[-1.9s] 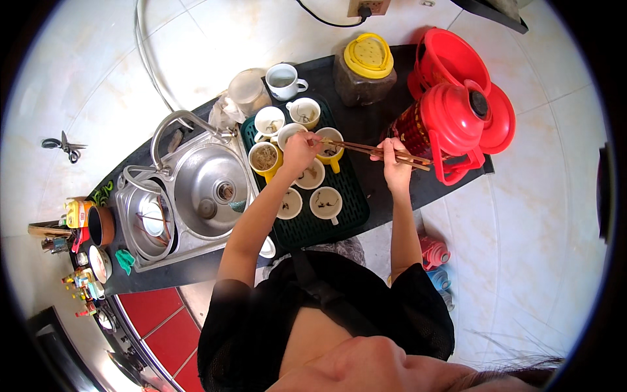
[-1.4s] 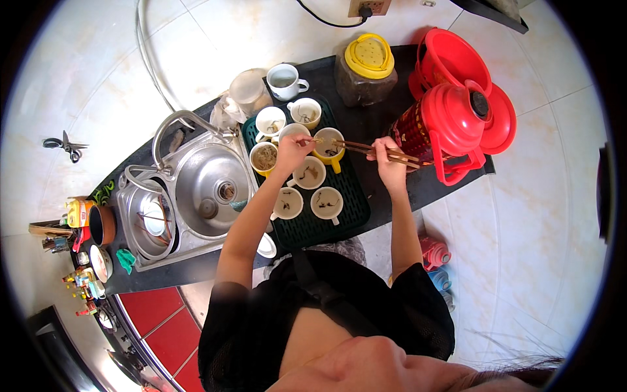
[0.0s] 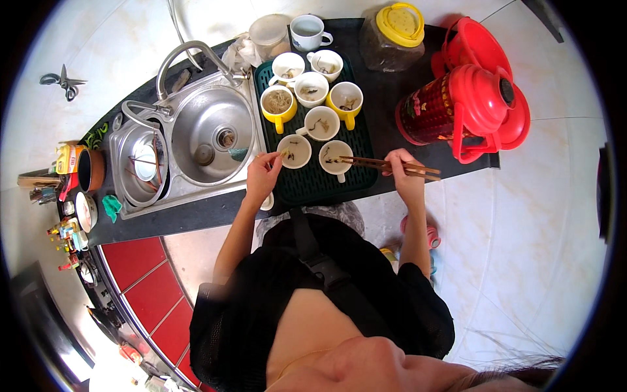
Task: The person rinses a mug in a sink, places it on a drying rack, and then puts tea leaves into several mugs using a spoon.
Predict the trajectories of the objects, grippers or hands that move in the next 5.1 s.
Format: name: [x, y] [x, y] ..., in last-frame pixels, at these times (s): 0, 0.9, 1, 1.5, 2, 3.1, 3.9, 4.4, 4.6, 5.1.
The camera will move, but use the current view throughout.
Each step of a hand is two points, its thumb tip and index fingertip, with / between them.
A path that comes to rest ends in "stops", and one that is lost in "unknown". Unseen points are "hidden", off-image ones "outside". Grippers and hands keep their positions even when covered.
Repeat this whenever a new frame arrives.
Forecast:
brown wooden chopsticks: [390, 167] [373, 51] [355, 34] [330, 30] [337, 23] stops
white mug lid: [265, 200] [263, 189] [265, 191] [263, 194] [273, 88] [312, 25] stops
clear plastic jar: [271, 39] [271, 39] [271, 39] [271, 39] [271, 39] [263, 25] [271, 180] [248, 170] [251, 165] [260, 175]
translucent jar lid: [268, 29] [268, 29] [268, 29] [268, 29] [268, 29] [266, 17] [294, 174] [371, 172] [362, 173] [361, 176]
small metal spoon: hidden hidden hidden hidden hidden hidden hidden [253, 168] [260, 153] hidden
left hand: [281, 159]/[280, 156] [279, 198]/[256, 174] [283, 204]/[256, 175] [279, 207]/[253, 177] [288, 110]/[259, 60] [282, 39]/[246, 23] [267, 198]/[290, 147] [240, 202]/[251, 143] [246, 193]/[247, 134] [256, 198]/[270, 142]
right hand: [391, 154]/[387, 161] [383, 42]/[373, 44] [361, 27]/[355, 30] [322, 38]/[328, 39] [282, 90]/[285, 95] [317, 33]/[320, 48] [302, 207]/[289, 144] [366, 195]/[379, 153] [364, 195]/[367, 158] [265, 180]/[254, 174]

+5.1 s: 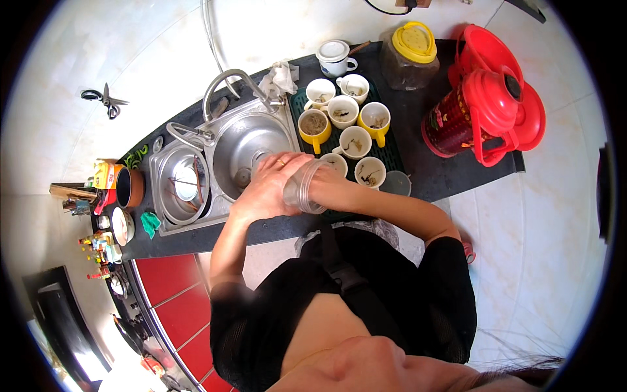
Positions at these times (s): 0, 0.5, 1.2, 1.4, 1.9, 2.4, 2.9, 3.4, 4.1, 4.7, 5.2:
clear plastic jar: [302, 186] [297, 190] [306, 185] [300, 181] [309, 191] [318, 185] [314, 167] [313, 172] [302, 151] [287, 145] [291, 158]
small metal spoon: hidden hidden [322, 178] [342, 167] [337, 174] [332, 181] [360, 148] [325, 177] [323, 144] [329, 96] [326, 111]
left hand: [298, 209]/[310, 156] [292, 216]/[301, 164] [304, 210]/[304, 162] [301, 207]/[297, 160] [308, 212]/[313, 167] [312, 210]/[321, 163] [312, 190]/[312, 143] [309, 196]/[318, 149] [306, 175]/[309, 127] [295, 162]/[285, 122] [301, 175]/[310, 130]
right hand: [305, 194]/[295, 189] [304, 196]/[301, 190] [341, 168]/[331, 172] [358, 164]/[350, 165] [324, 196]/[317, 189] [341, 172]/[332, 179] [381, 145]/[371, 146] [332, 177]/[323, 171] [333, 134]/[324, 140] [338, 97]/[334, 93] [308, 155]/[302, 150]

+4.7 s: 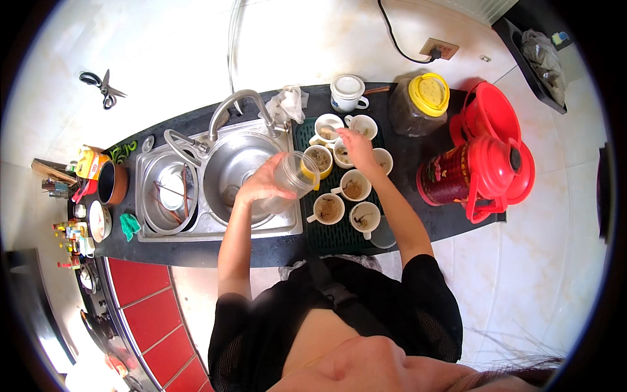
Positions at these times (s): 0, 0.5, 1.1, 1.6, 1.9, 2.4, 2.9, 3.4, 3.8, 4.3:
clear plastic jar: [289, 179] [293, 196] [299, 188] [288, 184] [291, 192] [286, 208] [296, 191] [287, 190] [287, 191] [290, 195]
small metal spoon: [335, 132] [331, 149] [325, 173] [351, 152] [347, 155] [340, 162] [332, 169] [377, 127] [380, 127] [388, 169]
left hand: [294, 198]/[288, 154] [302, 215]/[315, 169] [300, 207]/[308, 164] [291, 205]/[296, 160] [295, 210]/[304, 167] [296, 219]/[309, 182] [298, 209]/[310, 165] [290, 211]/[295, 164] [291, 213]/[294, 167] [289, 220]/[297, 168]
right hand: [344, 135]/[340, 131] [308, 192]/[302, 186] [337, 164]/[328, 170] [363, 156]/[359, 151] [319, 190]/[311, 186] [304, 201]/[299, 202] [349, 159]/[340, 164] [390, 128]/[382, 128] [395, 131]/[388, 129] [396, 172]/[391, 167]

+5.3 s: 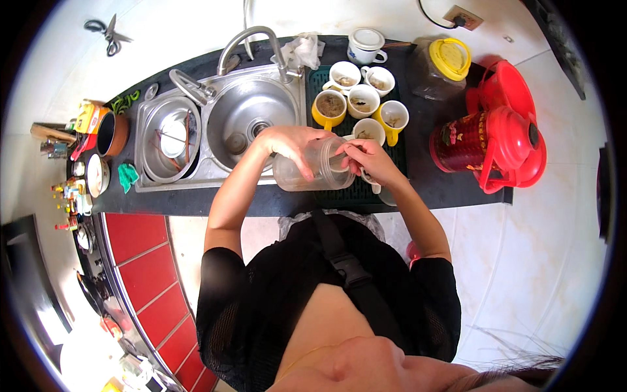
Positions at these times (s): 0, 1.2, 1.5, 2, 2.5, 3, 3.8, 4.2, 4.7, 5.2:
clear plastic jar: [313, 165] [312, 157] [312, 153] [305, 165] [302, 163] [299, 161] [321, 171] [324, 180] [306, 195] [331, 40]
translucent jar lid: [391, 193] [391, 193] [391, 193] [391, 193] [391, 193] [391, 193] [393, 189] [387, 181] [321, 193] [324, 24]
small metal spoon: [341, 153] [401, 152] [403, 122] [373, 134] [335, 150] [404, 122] [330, 162] [334, 172] hidden hidden
left hand: [309, 181]/[339, 147] [298, 176]/[323, 133] [298, 175]/[322, 129] [304, 179]/[331, 144] [302, 176]/[326, 144] [292, 177]/[310, 139] [305, 189]/[332, 142] [305, 197]/[335, 152] [300, 206]/[334, 168] [332, 54]/[307, 28]
right hand: [347, 147]/[338, 155] [422, 153]/[412, 153] [414, 128]/[410, 123] [320, 173]/[312, 167] [344, 140]/[335, 148] [415, 127]/[412, 122] [386, 206]/[394, 170] [373, 217]/[381, 158] [315, 219]/[315, 162] [494, 201]/[498, 198]

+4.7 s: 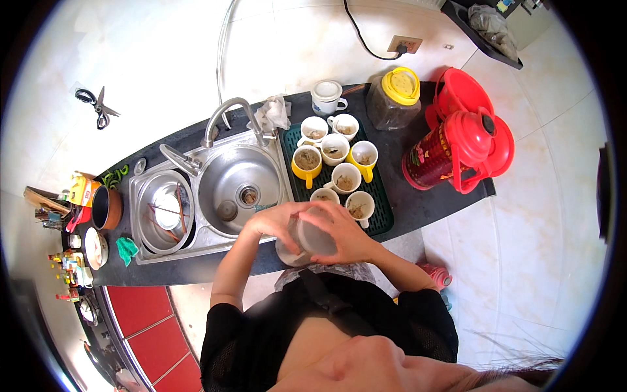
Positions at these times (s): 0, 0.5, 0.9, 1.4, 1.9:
clear plastic jar: [305, 238] [298, 101] [292, 91] [297, 102] [313, 105]
translucent jar lid: [317, 233] [290, 87] [288, 79] [296, 94] [312, 96]
red thermos flask: [452, 147] [452, 147] [453, 147] [463, 150] [431, 220]
left hand: [300, 252]/[323, 213] [301, 113]/[276, 93] [298, 95]/[271, 85] [301, 114]/[273, 102] [407, 197]/[414, 176]
right hand: [317, 260]/[306, 211] [475, 198]/[477, 194] [479, 174]/[472, 174] [494, 175]/[488, 183] [462, 222]/[463, 225]

